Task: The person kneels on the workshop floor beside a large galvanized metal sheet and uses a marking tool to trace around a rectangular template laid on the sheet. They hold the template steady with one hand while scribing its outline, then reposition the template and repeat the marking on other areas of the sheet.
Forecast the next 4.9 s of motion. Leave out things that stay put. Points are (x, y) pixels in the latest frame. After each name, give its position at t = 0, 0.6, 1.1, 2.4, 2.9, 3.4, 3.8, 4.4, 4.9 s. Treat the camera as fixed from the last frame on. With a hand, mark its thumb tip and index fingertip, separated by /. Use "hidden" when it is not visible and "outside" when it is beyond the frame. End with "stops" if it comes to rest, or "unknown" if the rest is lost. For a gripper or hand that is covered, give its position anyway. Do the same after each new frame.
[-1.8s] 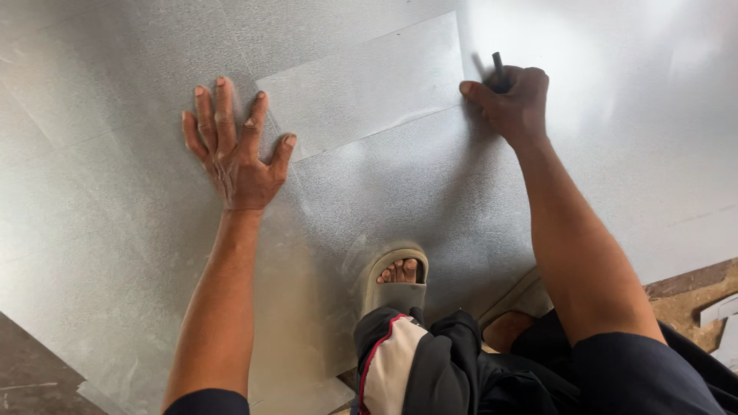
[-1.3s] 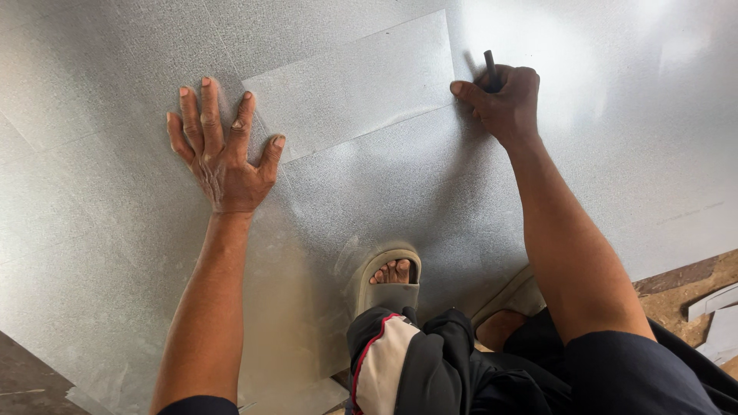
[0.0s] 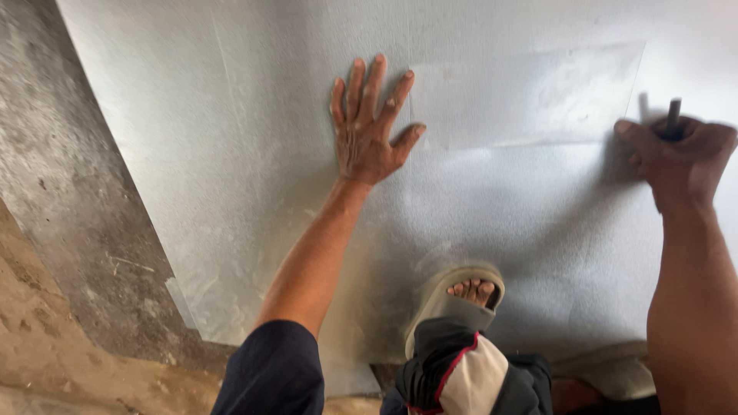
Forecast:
rectangular sheet metal template: (519, 100) (519, 100) (511, 94) (547, 88) (527, 92) (518, 94) (517, 98) (527, 87) outside
dark metal scribing tool: (672, 129) (670, 130) (651, 119) (470, 44) (686, 30) (689, 92) (657, 151) (608, 236) (575, 222)
left hand: (425, 125)/(412, 81) (424, 124)/(418, 86) (418, 124)/(422, 98) (503, 167)/(514, 117) (520, 153)/(550, 97) (522, 152)/(552, 94) (525, 142)/(552, 95) (492, 145)/(508, 103) (490, 65)/(497, 6)
right hand: (624, 128)/(640, 142) (624, 123)/(641, 143) (609, 116)/(626, 134) (463, 29)/(456, 63) (654, 34)/(650, 33) (692, 72)/(656, 121) (651, 132)/(646, 177) (573, 203)/(577, 211) (536, 225)/(544, 221)

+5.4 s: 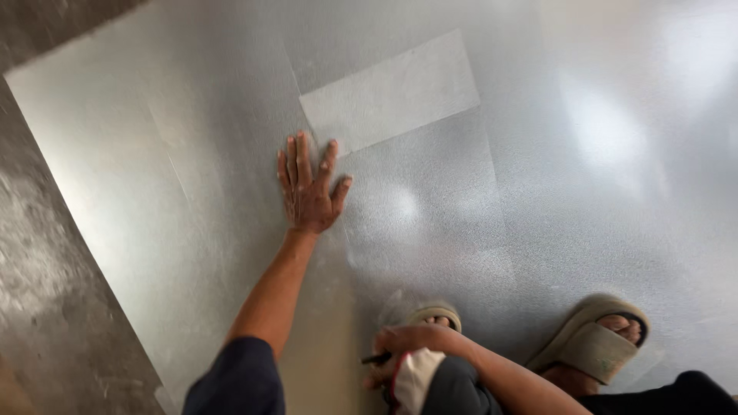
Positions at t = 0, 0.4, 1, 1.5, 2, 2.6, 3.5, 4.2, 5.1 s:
rectangular sheet metal template: (391, 93) (391, 99) (396, 104) (404, 104) (403, 106) (401, 105) (396, 108) (395, 109) (401, 107)
dark metal scribing tool: (381, 359) (431, 252) (506, 97) (521, 111) (524, 112) (521, 108) (520, 105) (519, 111) (523, 112)
left hand: (351, 179)/(336, 144) (351, 177)/(337, 144) (324, 146)/(308, 117) (328, 149)/(314, 121) stops
right hand: (381, 397)/(392, 388) (386, 323)/(396, 315) (481, 99)/(495, 99) (495, 107)/(505, 103) (499, 109)/(507, 105) (490, 103)/(502, 105) (488, 97)/(500, 99) (483, 98)/(500, 100) (493, 104)/(507, 107)

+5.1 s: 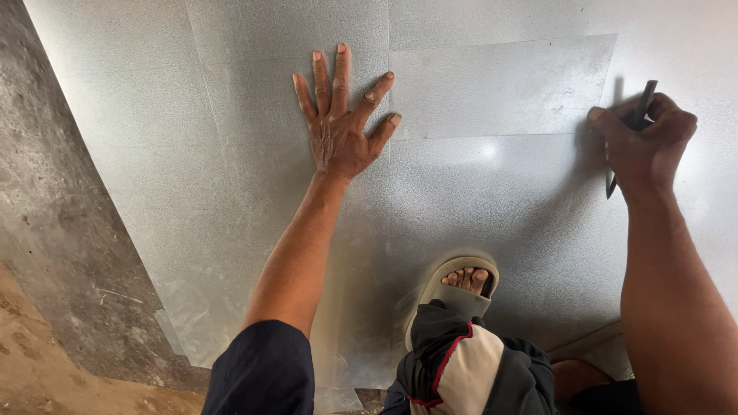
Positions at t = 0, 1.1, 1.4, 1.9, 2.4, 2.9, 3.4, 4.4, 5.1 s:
rectangular sheet metal template: (498, 90) (493, 80) (502, 82) (492, 89) (499, 86) (497, 83) (495, 86) outside outside
dark metal scribing tool: (632, 136) (615, 102) (669, 99) (475, 19) (601, 31) (676, 82) (630, 135) hidden hidden
left hand: (401, 117)/(392, 79) (513, 150)/(535, 81) (517, 155)/(539, 79) (501, 155)/(517, 98) (509, 146)/(534, 89) (511, 148)/(533, 87) (513, 139)/(534, 89) (445, 37)/outside (429, 23)/outside
right hand: (600, 114)/(615, 123) (586, 104)/(606, 111) (646, 67)/(627, 103) (469, 0)/(464, 34) (575, 25)/(585, 44) (689, 59)/(641, 108) (624, 123)/(616, 158) (466, 273)/(469, 280) (463, 232)/(466, 242)

